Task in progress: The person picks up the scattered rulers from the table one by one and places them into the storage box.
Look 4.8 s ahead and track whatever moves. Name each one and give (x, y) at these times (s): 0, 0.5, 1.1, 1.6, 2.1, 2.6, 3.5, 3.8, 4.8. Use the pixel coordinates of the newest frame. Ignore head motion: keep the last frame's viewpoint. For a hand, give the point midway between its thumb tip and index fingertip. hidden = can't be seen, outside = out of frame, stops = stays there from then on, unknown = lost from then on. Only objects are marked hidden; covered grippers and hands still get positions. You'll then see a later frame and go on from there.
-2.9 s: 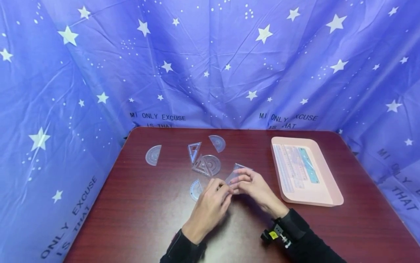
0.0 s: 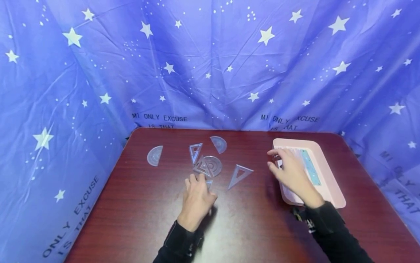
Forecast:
clear semicircular protractor: (207, 183) (219, 183) (232, 190) (241, 197) (276, 182) (300, 161) stops
left hand: (210, 188) (224, 186) (234, 190) (233, 188) (223, 192) (219, 197) (228, 192) (238, 186) (238, 176)
right hand: (272, 158) (243, 183) (234, 190) (247, 190) (281, 179) (304, 156) (307, 158) (306, 159) (303, 151)

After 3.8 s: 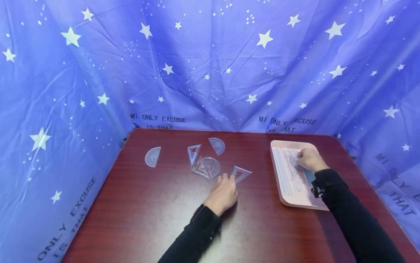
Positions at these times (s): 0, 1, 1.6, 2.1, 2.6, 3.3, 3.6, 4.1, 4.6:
long clear triangle set square: (239, 174) (240, 173) (245, 176) (247, 187) (245, 186) (281, 169) (294, 159) (294, 158) (294, 162)
left hand: (236, 187) (236, 177) (239, 181) (242, 191) (240, 189) (220, 177) (209, 176) stops
right hand: (303, 161) (301, 153) (268, 155) (252, 180) (251, 181) (290, 163) (306, 155) (308, 158) (309, 167)

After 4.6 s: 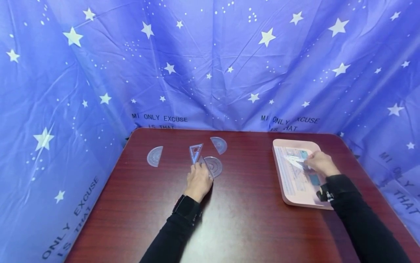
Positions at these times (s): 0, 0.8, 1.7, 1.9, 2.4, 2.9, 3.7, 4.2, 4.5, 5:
small clear triangle set square: hidden (208, 177) (211, 180) (211, 181) (214, 182) (227, 186) (241, 192) (253, 194) (285, 196) (322, 182)
left hand: (210, 173) (212, 182) (214, 188) (214, 188) (216, 189) (232, 186) (249, 200) (250, 194) (235, 184) (225, 181)
right hand: (312, 166) (313, 162) (300, 159) (298, 160) (288, 164) (259, 170) (247, 192) (262, 194) (297, 191) (328, 178)

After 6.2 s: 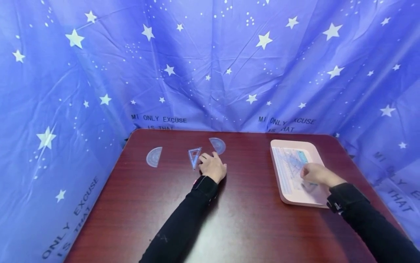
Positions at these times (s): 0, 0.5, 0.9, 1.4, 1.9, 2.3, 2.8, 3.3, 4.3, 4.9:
clear semicircular protractor: hidden hidden (213, 165) (222, 160) (243, 163) (256, 171) (259, 176) (259, 178) (289, 162) (296, 157)
left hand: (222, 158) (219, 156) (218, 166) (227, 164) (245, 167) (258, 174) (259, 177) (259, 178) (225, 175) (211, 174)
right hand: (310, 179) (309, 176) (309, 176) (295, 167) (271, 167) (263, 168) (261, 172) (261, 174) (297, 151) (299, 152)

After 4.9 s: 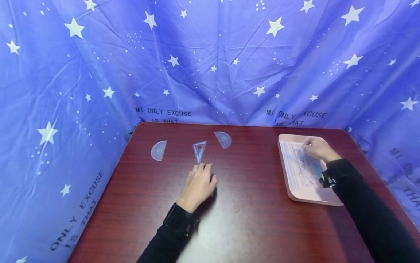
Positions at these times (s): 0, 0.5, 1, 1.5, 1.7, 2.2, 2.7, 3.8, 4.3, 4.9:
clear semicircular protractor: (159, 150) (159, 150) (162, 149) (165, 148) (166, 148) (175, 148) (205, 151) (254, 176) (256, 175) (278, 168)
left hand: (217, 171) (193, 159) (168, 145) (166, 145) (167, 148) (180, 149) (207, 153) (256, 177) (259, 176) (241, 173)
right hand: (309, 148) (311, 152) (316, 152) (312, 156) (309, 158) (296, 167) (283, 174) (259, 176) (260, 174) (286, 159)

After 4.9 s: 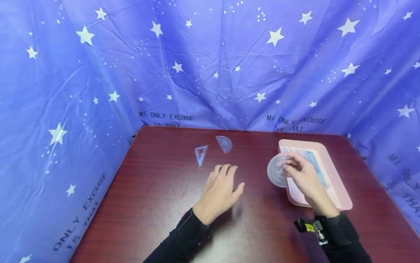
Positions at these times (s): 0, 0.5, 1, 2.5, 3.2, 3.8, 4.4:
clear semicircular protractor: (278, 170) (304, 152) (306, 157) hidden hidden hidden hidden
bluish triangle set square: (201, 153) (201, 153) (201, 153) hidden (205, 152) (207, 155) (232, 158)
left hand: (242, 176) (228, 178) (221, 176) (210, 149) (208, 154) (210, 157) (234, 163)
right hand: (286, 163) (308, 149) (309, 156) (302, 170) (287, 200) (282, 201) (272, 189)

